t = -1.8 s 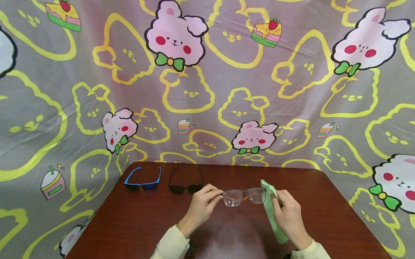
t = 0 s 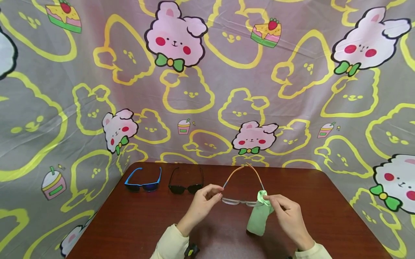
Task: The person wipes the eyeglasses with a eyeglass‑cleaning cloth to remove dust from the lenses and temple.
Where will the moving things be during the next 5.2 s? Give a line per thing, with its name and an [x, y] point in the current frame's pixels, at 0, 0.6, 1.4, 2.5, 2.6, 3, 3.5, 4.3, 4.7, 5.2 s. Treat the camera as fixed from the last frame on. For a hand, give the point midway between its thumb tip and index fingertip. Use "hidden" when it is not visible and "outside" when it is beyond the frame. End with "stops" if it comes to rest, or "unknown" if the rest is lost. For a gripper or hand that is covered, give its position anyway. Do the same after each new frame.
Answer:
clear eyeglasses with orange temples: [243, 197] [242, 198] [242, 201] [244, 200] [244, 200] [243, 200] [243, 201] [243, 204] stops
left hand: [223, 194] [223, 197] [223, 203] [225, 198] [225, 198] [224, 198] [225, 199] [226, 202] stops

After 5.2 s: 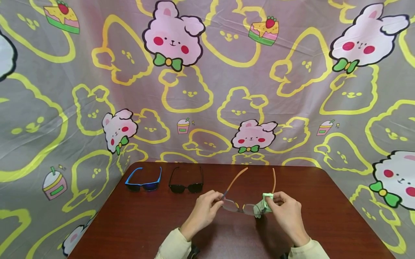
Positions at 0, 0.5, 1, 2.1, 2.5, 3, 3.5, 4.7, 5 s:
clear eyeglasses with orange temples: [242, 204] [240, 206] [237, 207] [232, 210] [230, 212] [228, 205] [229, 196] [233, 188] [235, 187]
light green cleaning cloth: [263, 206] [263, 205] [265, 205] [267, 202] [270, 200] [269, 200] [271, 203] [267, 215] [263, 215]
left hand: [224, 202] [222, 205] [220, 205] [217, 207] [215, 207] [209, 199] [209, 193] [214, 189] [216, 190]
right hand: [268, 198] [268, 198] [270, 197] [272, 193] [276, 189] [277, 189] [273, 188] [262, 196] [259, 197]

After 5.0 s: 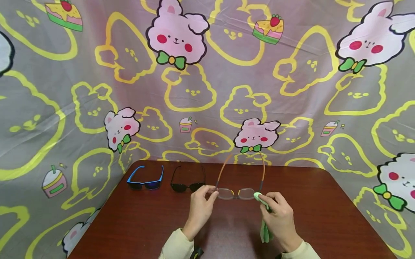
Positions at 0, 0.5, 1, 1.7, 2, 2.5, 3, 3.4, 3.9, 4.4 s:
clear eyeglasses with orange temples: [237, 189] [240, 189] [241, 189] [243, 190] stops
light green cleaning cloth: [265, 218] [262, 212] [258, 213] [258, 212] [257, 214] [257, 212] stops
left hand: [218, 192] [222, 194] [223, 193] [224, 192] [225, 193] [228, 194] [228, 194] [229, 194] [227, 193] [225, 193]
right hand: [261, 200] [259, 197] [256, 198] [255, 200] [256, 198] [258, 197] [257, 197] [257, 198] [254, 201] [250, 204]

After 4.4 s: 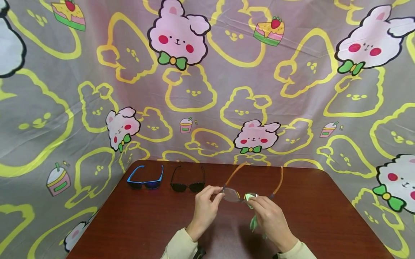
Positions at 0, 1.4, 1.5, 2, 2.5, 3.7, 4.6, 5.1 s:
light green cleaning cloth: [254, 212] [248, 219] [247, 220] [247, 222] [246, 222] [238, 217] [235, 215] [234, 215]
right hand: [250, 204] [244, 207] [244, 207] [243, 205] [241, 206] [236, 203] [232, 200] [233, 198]

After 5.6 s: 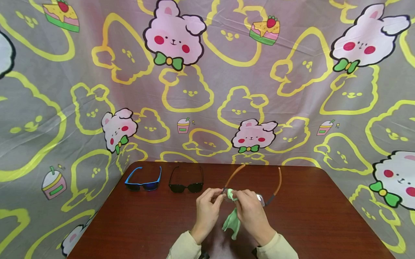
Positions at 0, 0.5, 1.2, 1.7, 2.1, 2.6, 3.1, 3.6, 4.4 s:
clear eyeglasses with orange temples: [244, 193] [244, 194] [239, 195] [232, 200] [226, 205] [226, 208] [227, 212] stops
light green cleaning cloth: [232, 217] [235, 219] [238, 219] [244, 222] [246, 218] [248, 212] [244, 204] [238, 197] [237, 196]
right hand: [234, 198] [234, 199] [232, 203] [237, 196] [242, 197] [246, 191] [242, 193] [235, 200] [235, 199]

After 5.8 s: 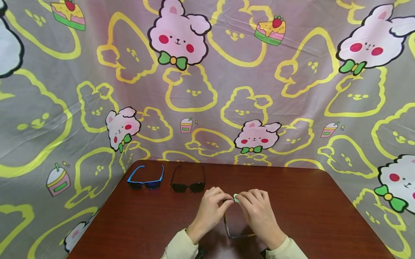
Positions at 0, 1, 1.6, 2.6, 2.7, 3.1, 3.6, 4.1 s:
light green cleaning cloth: [237, 199] [244, 205] [247, 208] [252, 211] [253, 211] [254, 211] [256, 214] [260, 215]
left hand: [233, 202] [231, 201] [229, 201] [227, 200] stops
right hand: [236, 199] [240, 199] [244, 199] [248, 198] [248, 198] [250, 198] [251, 198] [254, 198]

